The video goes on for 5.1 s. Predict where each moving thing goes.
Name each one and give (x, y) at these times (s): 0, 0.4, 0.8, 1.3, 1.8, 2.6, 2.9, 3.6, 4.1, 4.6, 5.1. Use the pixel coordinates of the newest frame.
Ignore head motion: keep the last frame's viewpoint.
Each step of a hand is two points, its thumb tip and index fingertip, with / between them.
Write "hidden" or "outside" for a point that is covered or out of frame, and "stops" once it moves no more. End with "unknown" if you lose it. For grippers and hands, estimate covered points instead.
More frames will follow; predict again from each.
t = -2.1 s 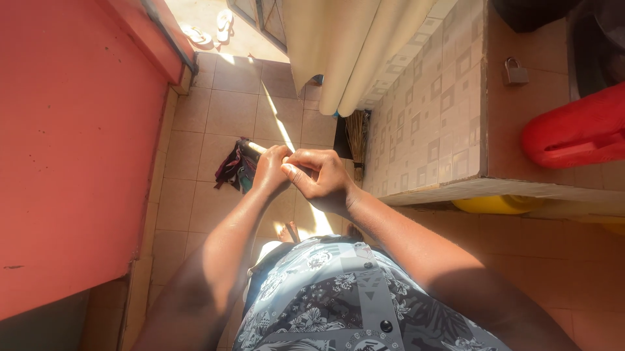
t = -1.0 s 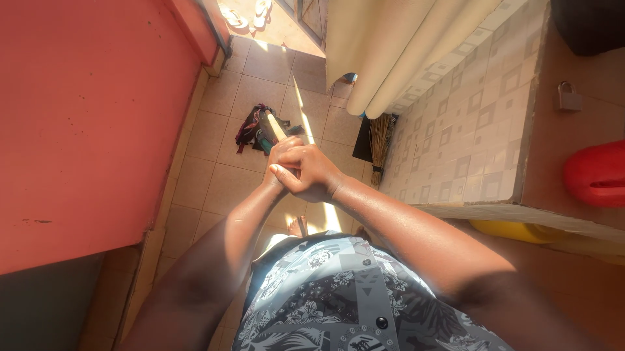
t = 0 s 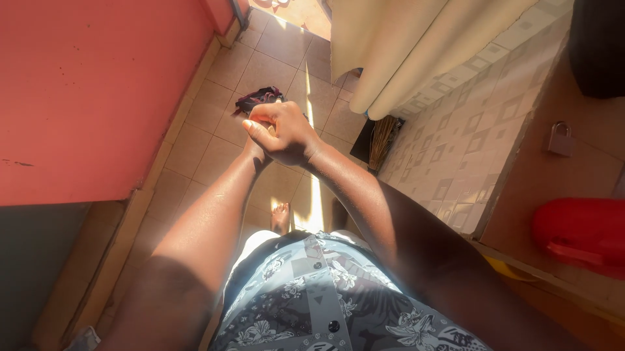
rag mop with wooden handle: (268, 98) (283, 107) (275, 109) (269, 112) (263, 113) (256, 124) (248, 125) (263, 113) (264, 118) stops
left hand: (278, 119)/(288, 126) (302, 144)/(294, 141) (300, 155)/(289, 149) (303, 158)/(295, 148) (299, 161)/(293, 153) (296, 162)/(291, 153) (297, 153)/(291, 149) (294, 163)/(285, 157) (290, 159)/(283, 152) (298, 171)/(289, 159) (300, 174)/(289, 164)
right hand: (247, 127)/(255, 127) (262, 182)/(262, 176) (267, 165)/(265, 161) (269, 163)/(267, 160) (262, 167)/(263, 165) (247, 170)/(249, 165) (258, 149)/(254, 145) (250, 183)/(252, 177) (255, 182)/(256, 175) (261, 172)/(262, 168) (265, 181)/(263, 173)

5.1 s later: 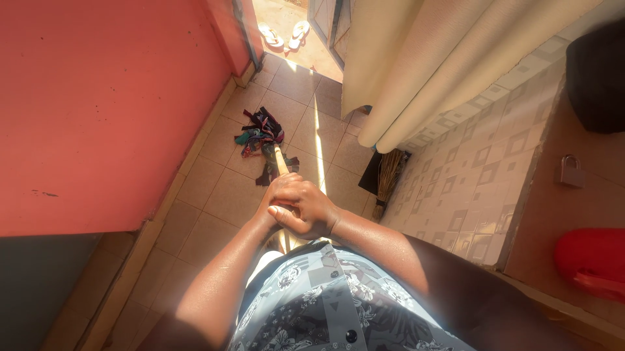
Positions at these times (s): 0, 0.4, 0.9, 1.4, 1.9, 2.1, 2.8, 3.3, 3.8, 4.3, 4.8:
rag mop with wooden handle: (277, 150) (273, 149) (268, 146) (260, 141) (243, 149) (243, 167) (234, 170) (237, 158) (237, 155) (235, 150) (250, 158)
left hand: (305, 202)/(295, 191) (305, 195)/(299, 186) (304, 189)/(298, 181) (308, 188)/(301, 175) (298, 193)/(293, 189) (300, 202)/(297, 194) (290, 208)/(286, 197) (287, 184)/(280, 181) (284, 198)/(281, 196) (262, 168)/(281, 164) (243, 190)/(252, 192)
right hand: (275, 213)/(273, 205) (273, 202)/(278, 201) (272, 197)/(273, 194) (280, 186)/(275, 184) (278, 198)/(284, 200) (269, 204)/(265, 201) (257, 213)/(257, 211) (248, 199)/(250, 203) (238, 204)/(242, 199) (247, 195)/(262, 193) (240, 204)/(254, 205)

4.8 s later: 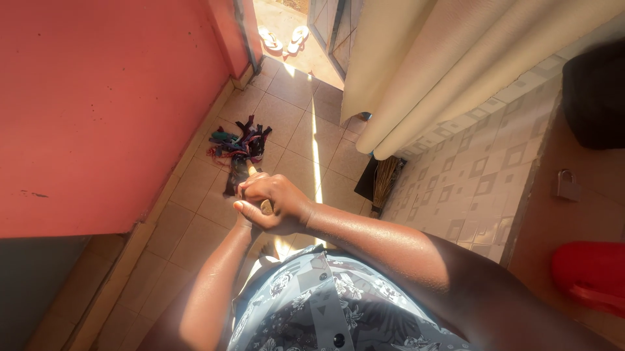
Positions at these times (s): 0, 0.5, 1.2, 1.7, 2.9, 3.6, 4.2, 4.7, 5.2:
rag mop with wooden handle: (248, 162) (248, 160) (316, 158) (302, 165) (300, 155) (306, 148) (302, 157) (299, 151) (297, 153)
left hand: (241, 195)/(250, 197) (293, 178)/(287, 188) (335, 189)/(321, 199) (328, 225)/(331, 211) (316, 206)/(307, 200) (325, 195)/(312, 194) (329, 197)/(319, 192) (325, 198)/(315, 191) (320, 196)/(311, 196)
right hand: (238, 208)/(252, 209) (259, 206)/(280, 207) (286, 211)/(305, 217) (305, 224)/(315, 229) (277, 229)/(305, 230) (289, 210)/(314, 216) (297, 201)/(314, 208) (295, 201)/(316, 209) (292, 211)/(312, 216)

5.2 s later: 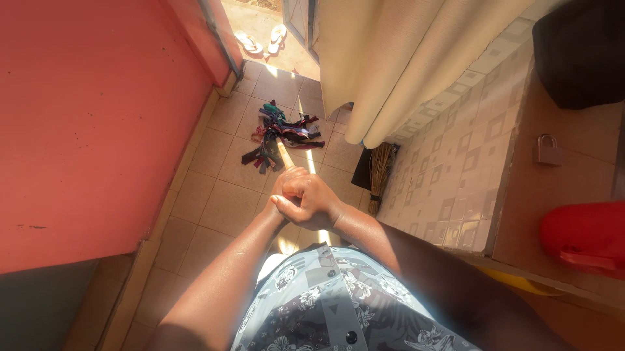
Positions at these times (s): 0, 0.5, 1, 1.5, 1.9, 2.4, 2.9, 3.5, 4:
rag mop with wooden handle: (279, 143) (274, 145) (262, 156) (246, 144) (216, 135) (223, 115) (246, 98) (251, 103) (249, 103)
left hand: (311, 185)/(301, 186) (315, 195)/(308, 188) (327, 194)/(324, 189) (304, 192)/(297, 185) (278, 194)/(275, 186) (275, 163)/(265, 157) (294, 157)/(284, 151) (291, 144)/(283, 141) (292, 143)/(286, 140)
right hand: (275, 200)/(297, 203) (283, 200)/(301, 204) (299, 188)/(308, 196) (273, 195)/(287, 198) (236, 191)/(255, 197) (230, 154)/(249, 159) (253, 141)/(272, 142) (253, 136)/(276, 137) (251, 135)/(274, 137)

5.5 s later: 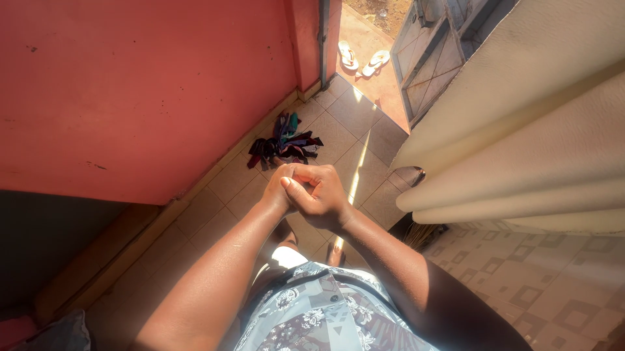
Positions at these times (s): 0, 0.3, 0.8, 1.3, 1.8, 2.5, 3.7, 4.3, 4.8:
rag mop with wooden handle: (278, 151) (261, 168) (274, 155) (366, 133) (317, 152) (301, 150) (300, 145) (302, 153) (296, 149)
left hand: (313, 189)/(306, 183) (308, 198)/(302, 195) (336, 161)/(333, 164) (368, 175)/(361, 171) (346, 188)/(339, 181) (326, 191)/(315, 195) (321, 181)/(313, 176) (322, 187)/(313, 190) (316, 180)/(310, 178)
right hand: (284, 181)/(286, 188) (296, 181)/(308, 200) (329, 148)/(338, 168) (345, 174)/(359, 189) (329, 179)/(337, 191) (289, 211)/(309, 217) (283, 181)/(302, 187) (280, 196)/(302, 204) (280, 182)/(299, 190)

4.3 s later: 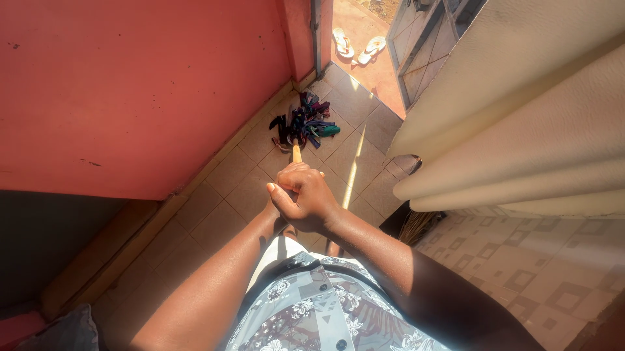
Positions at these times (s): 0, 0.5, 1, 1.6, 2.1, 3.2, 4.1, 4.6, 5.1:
rag mop with wooden handle: (296, 144) (291, 141) (300, 140) (323, 143) (338, 97) (324, 154) (207, 219) (217, 248) (257, 193)
left hand: (318, 180)/(309, 182) (312, 172)/(306, 170) (320, 175)/(317, 172) (340, 187)/(334, 180) (346, 168)/(331, 165) (343, 218)/(340, 207) (300, 224)/(295, 224) (277, 233)/(274, 238) (310, 207)/(300, 201)
right hand: (273, 189)/(295, 197) (272, 175)/(292, 184) (280, 176)/(303, 180) (287, 192)/(307, 200) (303, 175)/(318, 186) (314, 200)/(320, 212) (283, 204)/(292, 223) (250, 233)/(264, 253) (275, 228)/(276, 244)

